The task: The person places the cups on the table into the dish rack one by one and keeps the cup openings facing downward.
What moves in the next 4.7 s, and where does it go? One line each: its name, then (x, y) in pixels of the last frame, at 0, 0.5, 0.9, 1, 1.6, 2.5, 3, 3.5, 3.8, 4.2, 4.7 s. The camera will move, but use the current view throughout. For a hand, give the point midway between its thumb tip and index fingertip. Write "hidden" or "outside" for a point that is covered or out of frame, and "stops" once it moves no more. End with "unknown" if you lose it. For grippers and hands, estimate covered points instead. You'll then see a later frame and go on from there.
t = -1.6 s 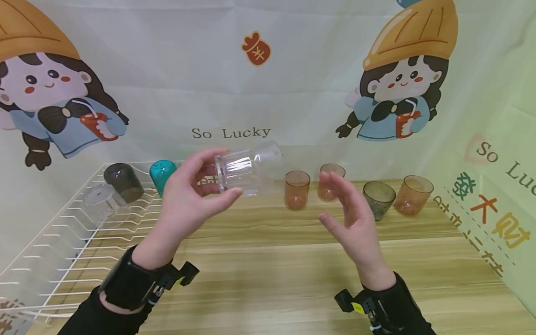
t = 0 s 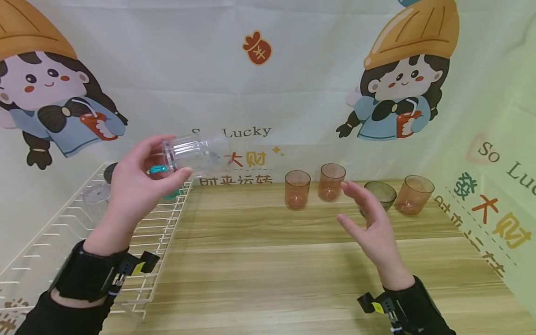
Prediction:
clear faceted cup: (197, 154) (185, 154) (177, 155) (175, 155) (165, 161) (149, 171) (146, 176) (145, 184) (145, 188) (148, 193) (152, 197)
left hand: (183, 154) (173, 153) (167, 153) (166, 153) (157, 156) (145, 163) (145, 167) (143, 176) (143, 181) (148, 183) (155, 187)
right hand: (332, 197) (335, 199) (337, 200) (338, 200) (341, 202) (347, 207) (351, 208) (353, 209) (353, 209) (353, 209) (356, 204)

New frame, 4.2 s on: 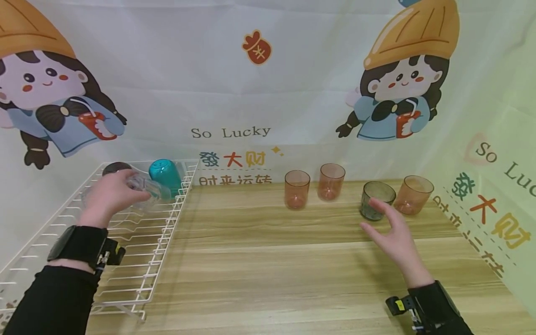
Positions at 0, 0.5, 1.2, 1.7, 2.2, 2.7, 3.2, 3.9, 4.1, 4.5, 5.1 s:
clear faceted cup: (147, 193) (152, 198) stops
left hand: (147, 183) (154, 187) (160, 188) (164, 186) (164, 185) (162, 184) (159, 178) (161, 174) (160, 173) (161, 170) (169, 170)
right hand: (352, 209) (355, 204) (355, 198) stops

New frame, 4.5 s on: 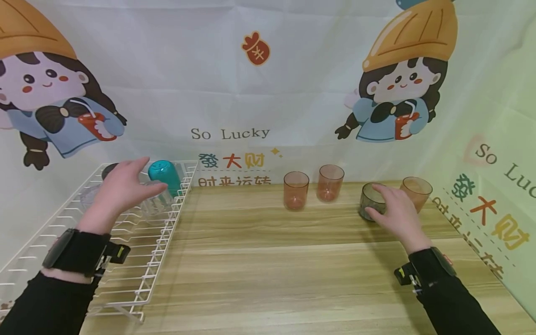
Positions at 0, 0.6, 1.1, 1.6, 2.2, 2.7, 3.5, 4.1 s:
smoky gray-green faceted cup: (374, 202) (374, 202) (374, 202) (374, 202) (374, 202) (375, 202) (369, 199) (349, 195)
left hand: (160, 171) (168, 171) (176, 173) (188, 177) (200, 183) (211, 188) (227, 190) (229, 190)
right hand: (356, 195) (356, 197) (355, 198) (355, 200) (355, 201) (357, 200) (355, 199) (336, 198)

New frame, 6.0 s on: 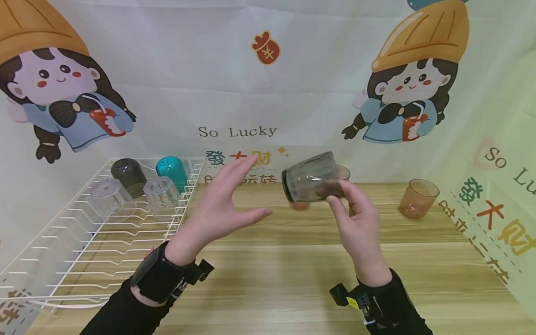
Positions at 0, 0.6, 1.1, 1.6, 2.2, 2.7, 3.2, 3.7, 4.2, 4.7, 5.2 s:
smoky gray-green faceted cup: (312, 179) (307, 179) (300, 183) (298, 186) (296, 186) (292, 186) (288, 184) (280, 181) (265, 180) (243, 174) (219, 172)
left hand: (258, 183) (267, 182) (273, 183) (274, 185) (273, 187) (270, 185) (267, 184) (258, 181) (244, 178) (226, 174) (202, 170)
right hand: (314, 189) (313, 189) (307, 194) (304, 195) (301, 196) (308, 194) (312, 194) (317, 194) (324, 196) (330, 197) (336, 197)

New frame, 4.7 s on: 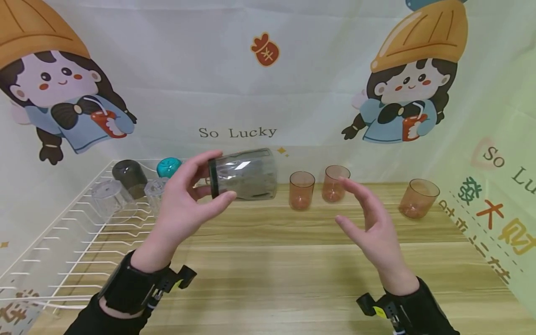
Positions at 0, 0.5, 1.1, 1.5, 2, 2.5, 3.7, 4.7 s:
smoky gray-green faceted cup: (243, 175) (218, 172) (201, 177) (189, 178) (171, 182) (153, 187) (131, 206) (106, 230)
left hand: (226, 174) (202, 171) (187, 173) (175, 174) (159, 177) (145, 181) (129, 196) (109, 216)
right hand: (330, 197) (336, 197) (339, 198) (340, 199) (342, 199) (345, 202) (351, 205) (365, 205)

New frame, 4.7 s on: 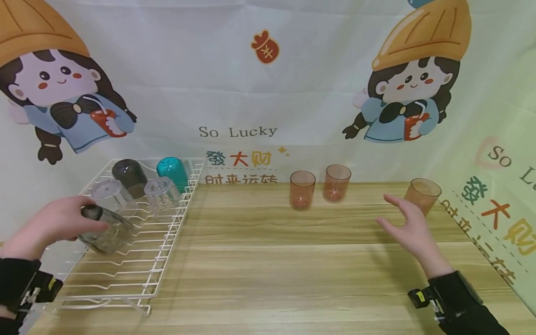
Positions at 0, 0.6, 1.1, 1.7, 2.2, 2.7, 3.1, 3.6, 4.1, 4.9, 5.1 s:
smoky gray-green faceted cup: (105, 230) (98, 233) (93, 236) stops
right hand: (366, 205) (372, 201) (372, 200) (372, 195) (378, 188) (388, 187) (394, 188) stops

